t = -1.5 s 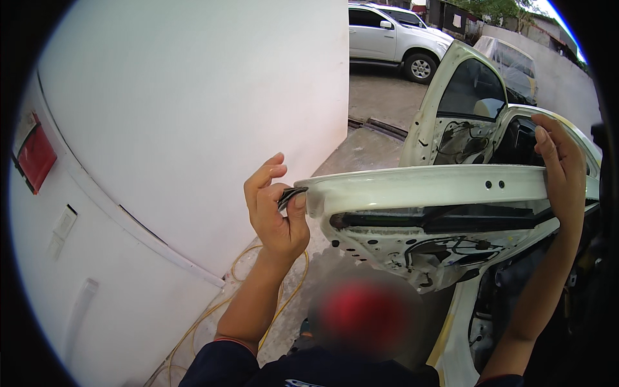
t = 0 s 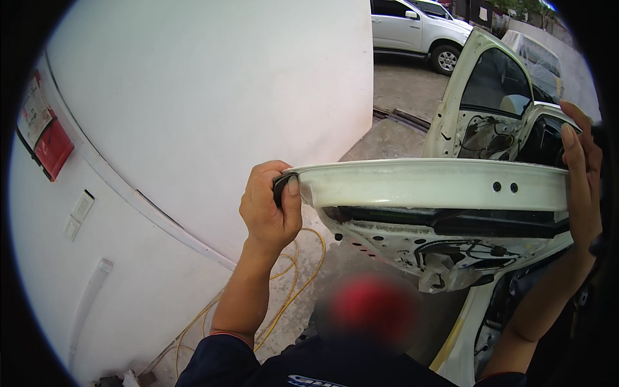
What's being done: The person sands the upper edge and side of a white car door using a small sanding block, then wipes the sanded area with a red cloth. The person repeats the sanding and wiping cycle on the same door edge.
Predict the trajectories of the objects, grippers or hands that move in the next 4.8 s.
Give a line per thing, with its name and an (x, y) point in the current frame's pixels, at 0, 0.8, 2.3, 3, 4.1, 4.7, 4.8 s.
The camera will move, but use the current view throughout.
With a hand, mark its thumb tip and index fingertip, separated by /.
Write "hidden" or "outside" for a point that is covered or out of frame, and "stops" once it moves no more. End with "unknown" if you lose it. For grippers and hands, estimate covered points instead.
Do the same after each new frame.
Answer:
small black sanding block: (281, 187) (283, 186) (293, 177) (292, 176) (290, 179) (283, 183) (282, 182)
left hand: (293, 175)/(288, 176) (290, 175)/(294, 177) (292, 170)/(294, 175) (291, 168)/(289, 173) (287, 174)/(287, 182) (288, 172)/(295, 163) (289, 172)/(296, 162)

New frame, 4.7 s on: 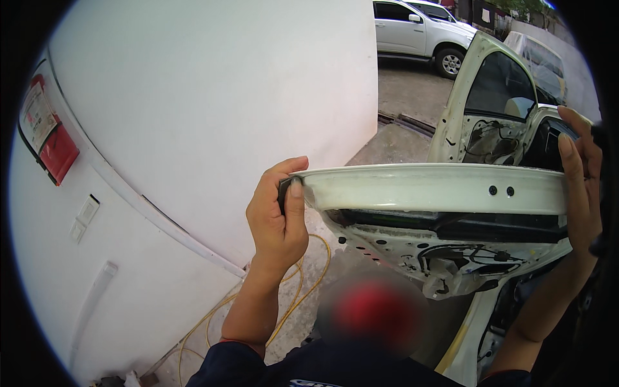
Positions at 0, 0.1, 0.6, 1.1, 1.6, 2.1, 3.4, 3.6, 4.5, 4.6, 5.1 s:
small black sanding block: (286, 190) (285, 189) (289, 190) (287, 189) (294, 180) (297, 181) (283, 193) (282, 193) (284, 192) (284, 192) (279, 191)
left hand: (292, 179)/(298, 170) (293, 180)/(300, 170) (293, 181)/(298, 173) (293, 180)/(296, 175) (300, 175)/(298, 172) (298, 173)/(296, 173) (294, 179)/(284, 176) (295, 178)/(285, 175) (294, 173)/(286, 174) (295, 173)/(287, 174) (289, 176)/(281, 176)

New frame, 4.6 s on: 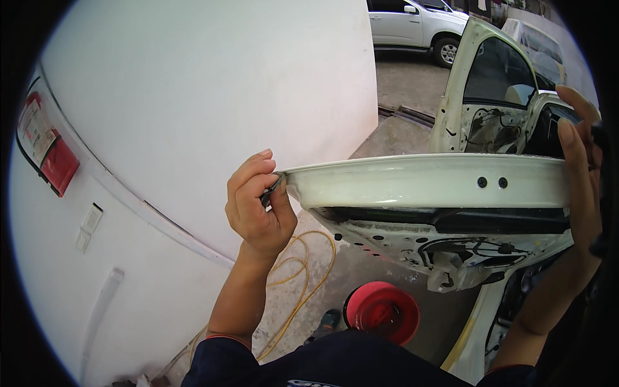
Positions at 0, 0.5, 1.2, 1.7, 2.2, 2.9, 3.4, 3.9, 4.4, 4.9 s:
small black sanding block: (270, 193) (266, 192) (267, 206) (286, 199) (293, 191) (294, 188) (292, 178) (296, 177) (279, 213) (376, 294)
left hand: (280, 173)/(272, 175) (276, 176)/(268, 177) (278, 195)/(269, 194) (293, 194)/(285, 189) (294, 188)/(293, 182) (301, 179)/(296, 175) (293, 177)/(297, 175) (294, 175)/(300, 172) (289, 201)/(275, 189) (374, 284)/(377, 281)
right hand: (570, 129)/(565, 98) (569, 128)/(564, 96) (577, 130)/(573, 100) (578, 131)/(574, 103) (579, 127)/(573, 103) (579, 127)/(573, 103) (577, 126)/(570, 102) (576, 128)/(571, 103) (568, 127)/(566, 101) (385, 321)/(416, 273)

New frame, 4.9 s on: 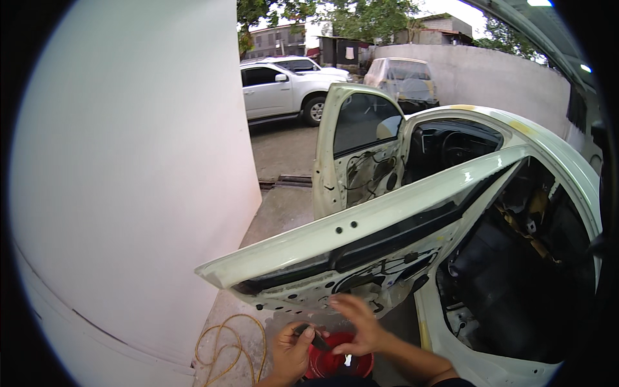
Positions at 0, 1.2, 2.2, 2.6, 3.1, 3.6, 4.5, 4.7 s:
small black sanding block: (313, 338) hidden outside (310, 375) hidden hidden (224, 356) (220, 317)
red cloth: hidden hidden (334, 363) (337, 358) (356, 350) (508, 143) (206, 246) (196, 291)
left hand: (308, 331)/(309, 328) outside outside (313, 369)/(321, 371) (336, 344)/(344, 344) outside (209, 344)/(225, 352) (203, 303)/(222, 306)
right hand: (333, 352)/(334, 307) (321, 365)/(318, 369) (335, 361)/(334, 358) (341, 351)/(336, 345) (357, 336)/(343, 339) (513, 137)/(506, 122) (187, 243)/(183, 229) (183, 278)/(185, 263)

